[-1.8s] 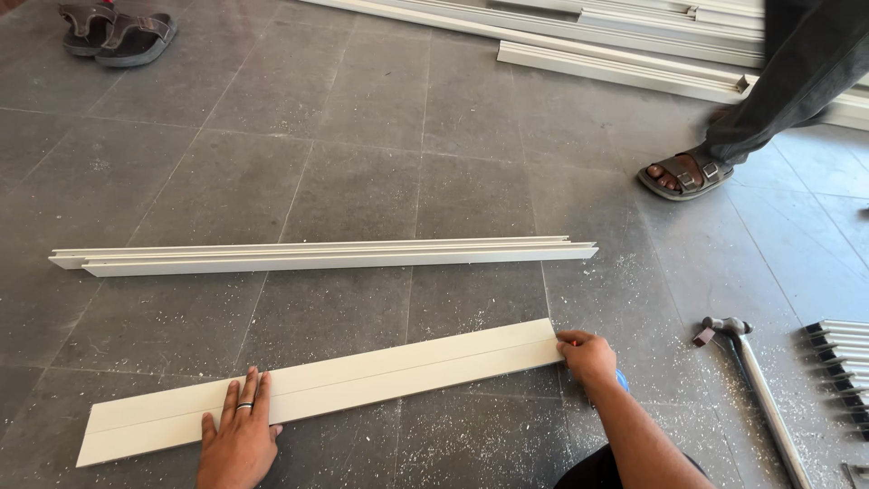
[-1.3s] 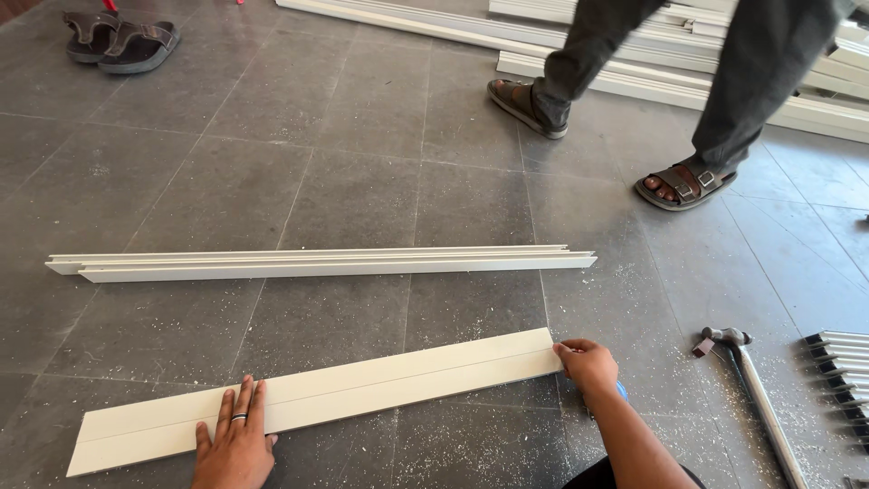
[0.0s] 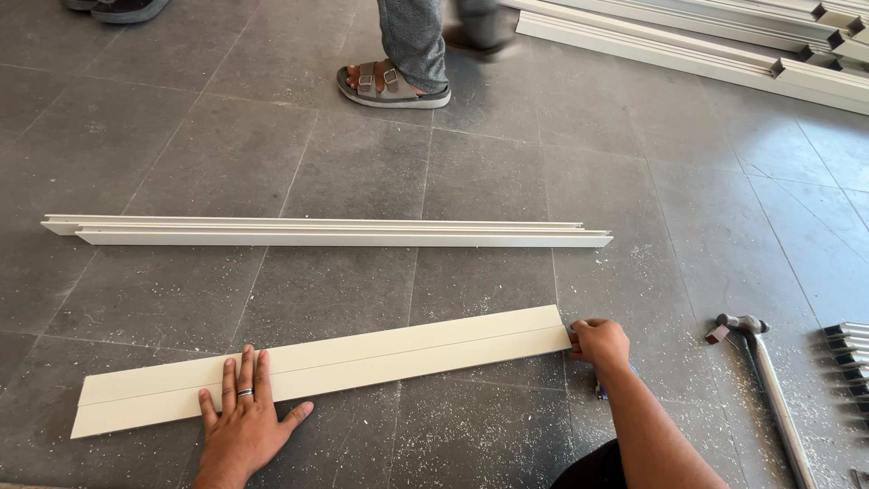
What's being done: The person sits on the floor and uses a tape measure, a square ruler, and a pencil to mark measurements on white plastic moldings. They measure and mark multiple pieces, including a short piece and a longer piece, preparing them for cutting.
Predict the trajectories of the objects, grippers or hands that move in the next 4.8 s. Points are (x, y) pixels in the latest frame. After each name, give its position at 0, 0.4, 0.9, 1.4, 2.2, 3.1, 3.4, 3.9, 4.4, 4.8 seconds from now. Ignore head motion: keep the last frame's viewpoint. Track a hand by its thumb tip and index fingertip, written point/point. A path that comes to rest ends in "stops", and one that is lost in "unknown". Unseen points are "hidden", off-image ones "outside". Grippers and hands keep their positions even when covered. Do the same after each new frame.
pair of short flat white moldings: (330, 365) (332, 364) (345, 367) (345, 367) (345, 367) (368, 365) (350, 368) (350, 366) (352, 362) (353, 359)
left hand: (306, 402)/(261, 355) (307, 402)/(261, 355) (300, 407)/(254, 357) (189, 453)/(150, 417) (204, 345)/(163, 317) (106, 422)/(80, 414) (95, 418)/(86, 410) (91, 418)/(83, 409) (94, 412)/(89, 404) (95, 403)/(90, 398)
right hand: (577, 324)/(573, 326) (574, 327)/(573, 332) (641, 312)/(673, 309) (546, 329)/(557, 330) (611, 350)/(608, 333) (583, 330)/(583, 322) (569, 338)/(571, 325) stops

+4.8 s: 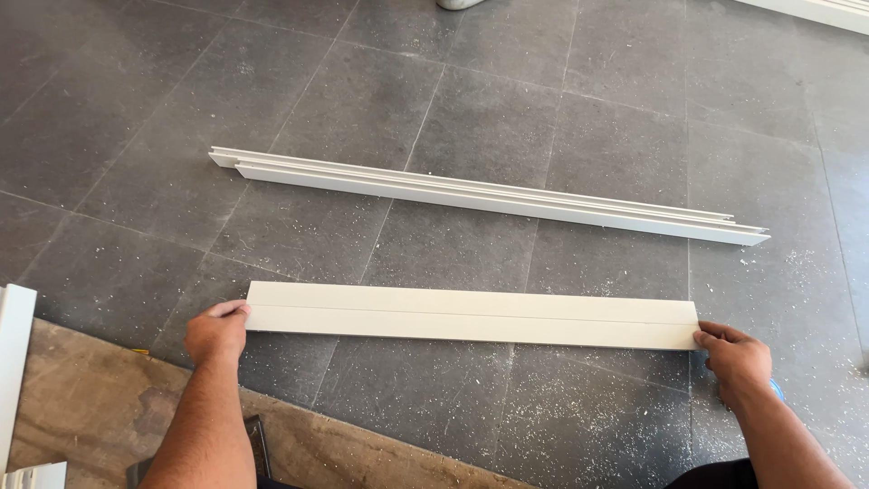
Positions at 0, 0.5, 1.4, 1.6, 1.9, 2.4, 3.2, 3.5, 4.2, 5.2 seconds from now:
blue tape measure: (774, 390) (774, 390) (774, 390) (774, 390) (772, 394) (768, 400) (603, 461) (532, 468) (603, 482) (573, 363)
left hand: (247, 310)/(243, 305) (238, 303)/(244, 301) (244, 303)/(238, 303) (242, 304)/(238, 305) (229, 300)/(219, 298) (326, 308)/(314, 291) (506, 413)/(498, 401) (504, 439)/(484, 429) (410, 359)/(411, 362) (333, 313)/(338, 321)
right hand: (697, 334)/(700, 325) (700, 333)/(703, 325) (699, 332)/(701, 323) (702, 330)/(702, 322) (749, 333)/(742, 324) (756, 370)/(781, 356) (545, 456)/(585, 368) (501, 470)/(538, 430) (575, 452)/(584, 421) (566, 358)/(558, 337)

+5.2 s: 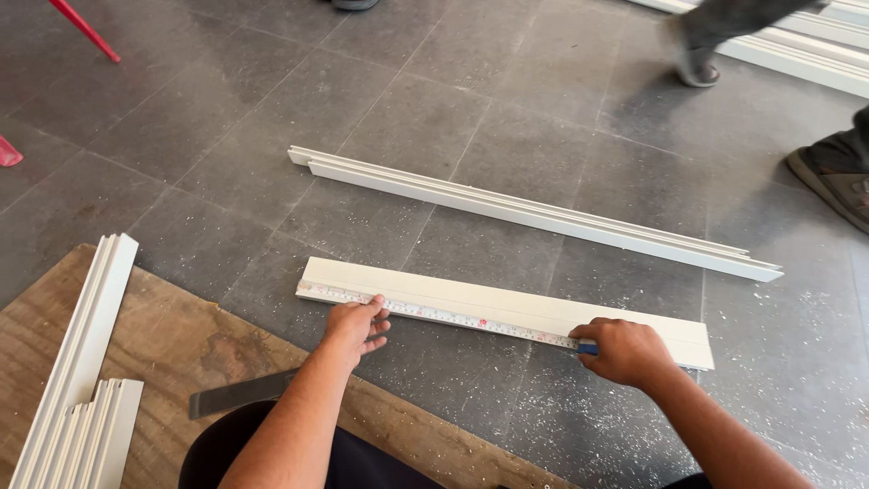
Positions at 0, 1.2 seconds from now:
blue tape measure: (589, 348) (663, 347)
left hand: (382, 300)/(385, 308) (405, 300)/(386, 291)
right hand: (584, 358)/(577, 341) (657, 362)/(650, 347)

